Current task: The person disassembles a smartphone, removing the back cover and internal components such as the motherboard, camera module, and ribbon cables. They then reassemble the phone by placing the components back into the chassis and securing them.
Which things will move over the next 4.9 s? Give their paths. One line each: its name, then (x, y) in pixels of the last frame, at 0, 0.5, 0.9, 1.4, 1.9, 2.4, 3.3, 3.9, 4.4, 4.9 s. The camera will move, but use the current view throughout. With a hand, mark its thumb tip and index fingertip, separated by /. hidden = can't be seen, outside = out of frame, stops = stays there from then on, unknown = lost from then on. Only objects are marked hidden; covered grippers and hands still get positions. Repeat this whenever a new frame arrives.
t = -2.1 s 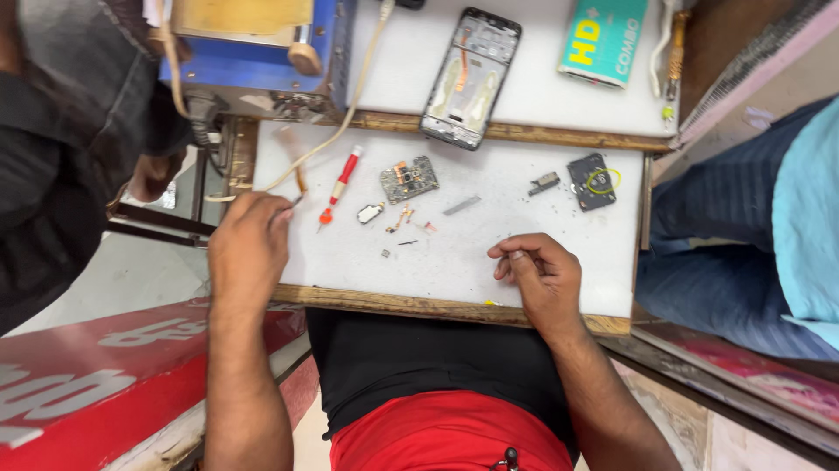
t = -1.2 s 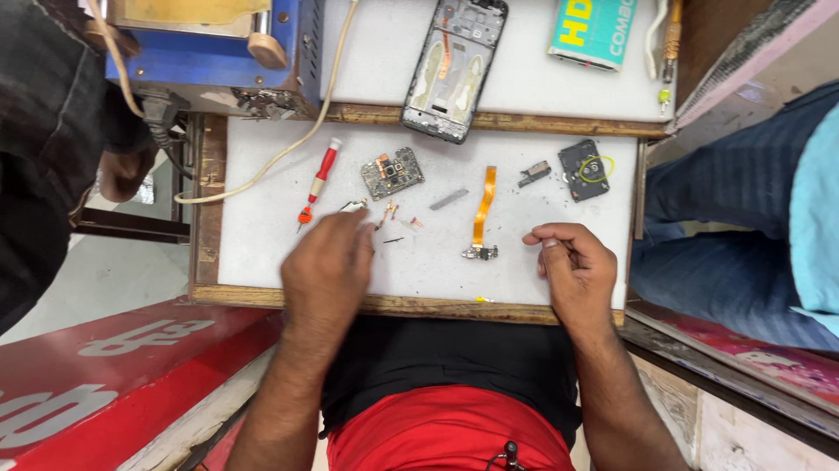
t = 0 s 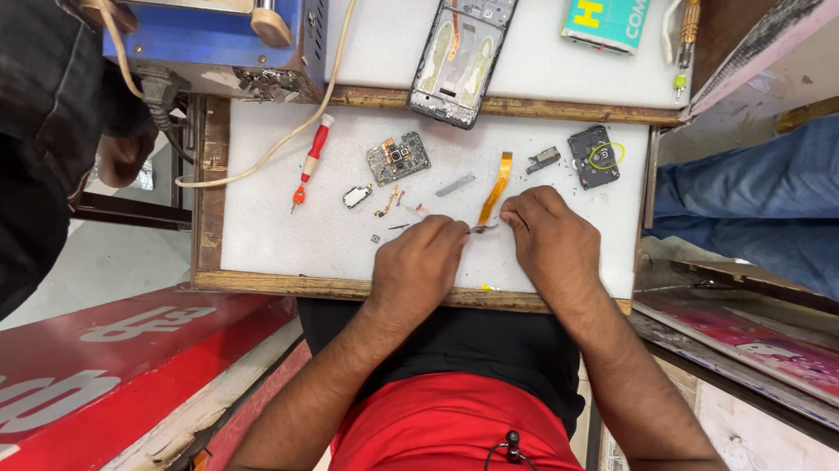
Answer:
small dark grey speaker module: (543, 160) (543, 160) (541, 155) (555, 138) (543, 170) (545, 180) (549, 197) stops
small silver earpiece speaker: (357, 196) (357, 196) (357, 196) (357, 196) (357, 196) (357, 196) (357, 196) (350, 210) (362, 222) (351, 222)
left hand: (463, 241)/(462, 227) (451, 230)/(450, 219) (459, 232)/(456, 221) (461, 239)/(458, 227) (466, 244)/(461, 232) (476, 254)/(471, 233) (349, 207)/(333, 180) (349, 226)/(331, 209) (361, 236)/(347, 218) (378, 246)/(366, 229)
right hand: (504, 215)/(510, 212) (502, 211)/(506, 208) (570, 170)/(562, 151) (568, 133)/(566, 123) (551, 178)/(547, 157) (488, 246)/(490, 237) (570, 210)/(560, 195) (567, 227)/(550, 220) (603, 207)/(596, 199) (583, 207)/(570, 201)

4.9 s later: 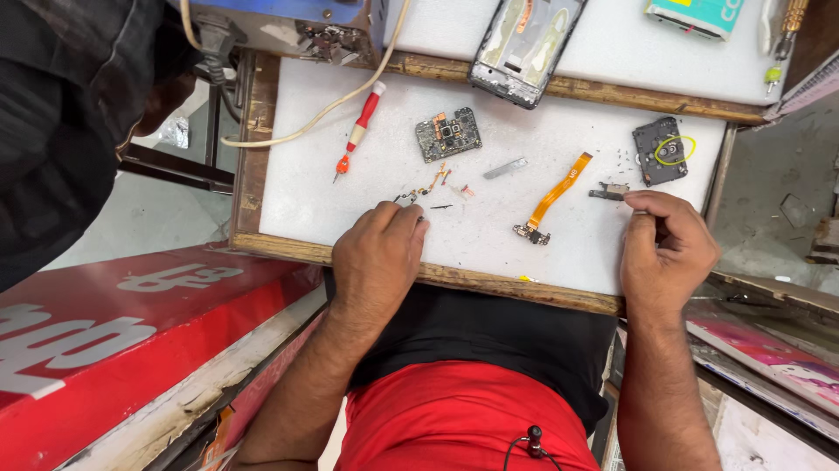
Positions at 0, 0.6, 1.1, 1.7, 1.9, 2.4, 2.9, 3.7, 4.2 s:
phone motherboard: (447, 135) (447, 135) (447, 135) (447, 135) (447, 135) (447, 135) (447, 135) (463, 147) (470, 145)
black camera module: (446, 131) (446, 131) (446, 131) (446, 131) (446, 131) (446, 131) (446, 131) (458, 146) (462, 144)
left hand: (426, 228)/(416, 210) (410, 220)/(396, 191) (435, 201)/(426, 189) (419, 189)/(423, 166) (438, 188)/(425, 163) (451, 186)/(442, 167) (446, 189)/(442, 180) (449, 164)/(438, 109) (458, 183)/(450, 113)
right hand: (646, 209)/(633, 202) (647, 210)/(635, 205) (647, 213)/(636, 203) (651, 213)/(640, 204) (651, 213)/(640, 206) (651, 212)/(640, 205) (651, 213)/(642, 200) (584, 227)/(574, 217) (506, 233)/(498, 209)

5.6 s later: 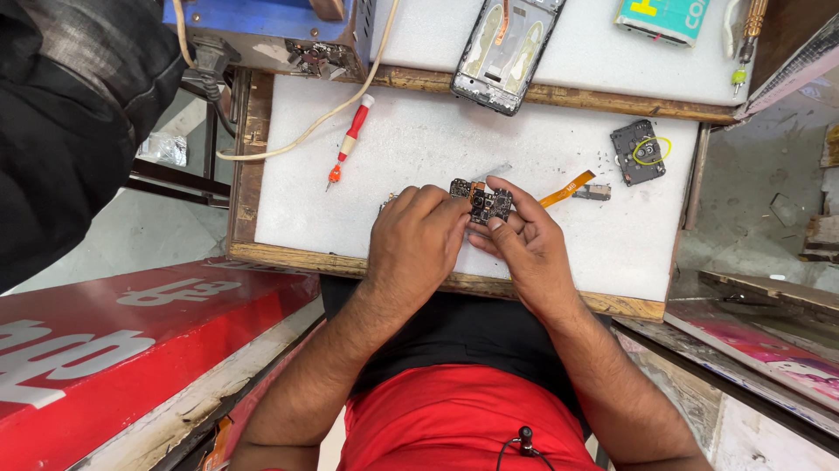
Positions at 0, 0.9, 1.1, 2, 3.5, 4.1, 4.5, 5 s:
black camera module: (478, 201) (477, 203) (480, 202) (490, 203) (488, 208) (493, 205) (492, 207) (490, 214)
left hand: (465, 220)/(465, 203) (385, 218)/(380, 213) (414, 206)/(407, 197) (472, 215)/(474, 194) (478, 219)/(473, 215) (479, 222)/(486, 196) (482, 217)/(483, 198) (478, 213)/(476, 201)
right hand: (495, 222)/(491, 182) (493, 221)/(493, 180) (497, 221)/(497, 178) (498, 227)/(498, 189) (501, 229)/(493, 201) stops

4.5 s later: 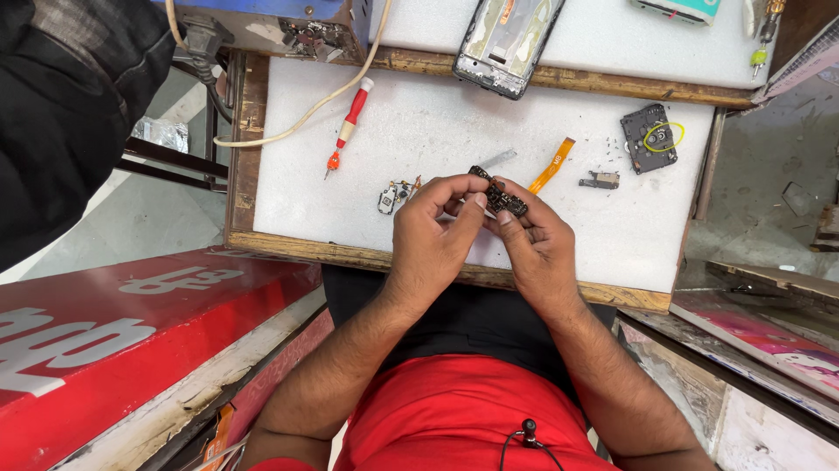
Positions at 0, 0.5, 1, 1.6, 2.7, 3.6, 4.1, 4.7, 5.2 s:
phone motherboard: (497, 192) (495, 198) (498, 202) (493, 201) (489, 190) stops
black camera module: (494, 191) (493, 197) hidden hidden hidden (395, 185) stops
left hand: (483, 201)/(485, 181) (479, 197)/(477, 185) (484, 189)/(484, 166) (478, 187)/(473, 172) (473, 220)/(482, 189) (479, 214)/(472, 197) (487, 204)/(479, 192) (485, 205)/(481, 197) (426, 202)/(421, 200)
right hand: (503, 216)/(498, 183) (501, 218)/(494, 185) (503, 216)/(497, 181) (497, 217)/(490, 179) (496, 213)/(494, 169) (507, 209)/(505, 161) (498, 214)/(502, 164) (498, 215)/(501, 164) (508, 210)/(514, 160)

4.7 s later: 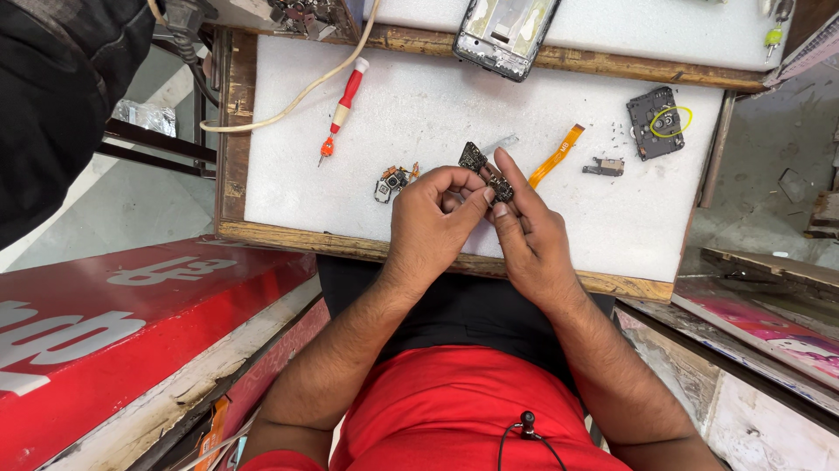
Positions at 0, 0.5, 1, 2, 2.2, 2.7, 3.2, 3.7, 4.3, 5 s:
orange ribbon cable with charging board: (551, 164) (551, 164) (551, 164) (561, 153) (437, 130) (411, 135) (396, 141) stops
phone motherboard: (486, 173) (490, 176) (474, 187) (633, 192) (616, 202) (533, 212) (525, 201) (530, 200) (534, 196) (515, 196)
thin silver metal strip: (499, 144) (499, 144) (499, 144) (499, 144) (499, 144) (499, 144) (499, 144) (530, 136) (551, 112) (551, 112)
left hand: (487, 196)/(483, 188) (426, 193)/(421, 191) (416, 199)/(400, 164) (524, 207)/(525, 163) (423, 186)/(409, 144) (421, 172)/(418, 156) (459, 188)/(458, 158) (510, 143)/(505, 132) (509, 205)/(513, 182) (487, 190)/(502, 169)
right hand: (500, 206)/(504, 153) (511, 201)/(517, 149) (505, 202)/(507, 153) (663, 196)/(670, 166) (645, 198)/(649, 171) (549, 212)/(543, 187) (544, 210)/(547, 164) (546, 209)/(547, 168) (568, 206)/(547, 184) (555, 200)/(545, 166)

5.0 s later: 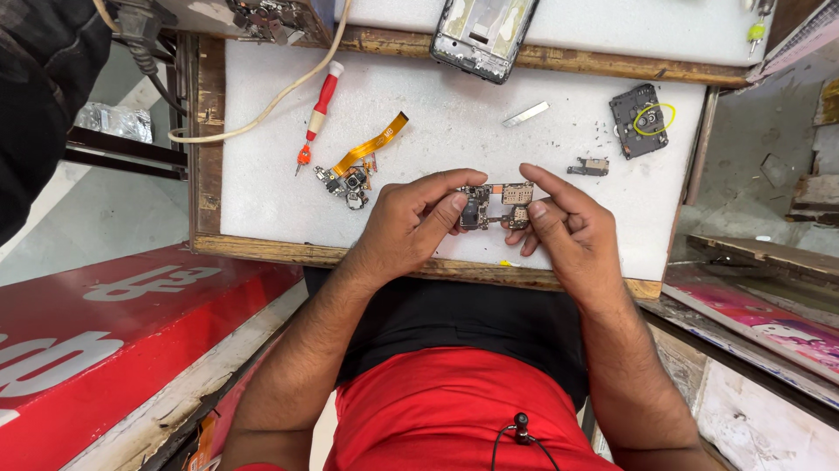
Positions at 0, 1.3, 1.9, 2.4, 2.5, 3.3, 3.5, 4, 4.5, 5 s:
phone motherboard: (493, 205) hidden (396, 154) stops
phone chassis frame: (484, 22) (488, 81) (539, 187) (547, 191) (546, 191) (565, 191) (561, 202) (549, 204) (542, 206) (520, 181)
left hand: (464, 200)/(480, 177) (413, 138)/(429, 128) (480, 219)/(480, 194) (487, 222)/(488, 204) (487, 222)/(488, 204) (510, 281)/(536, 249) (511, 249)/(504, 196) (502, 239)/(498, 209) (498, 238)/(493, 211) (487, 228)/(487, 193)
right hand: (535, 206)/(525, 171) (542, 208)/(539, 167) (554, 196)/(538, 174) (586, 191)/(547, 166) (585, 194)/(544, 169) (548, 216)/(551, 176) (541, 221)/(553, 180) (524, 225)/(548, 179) (519, 224)/(541, 178) (530, 214)/(576, 146)

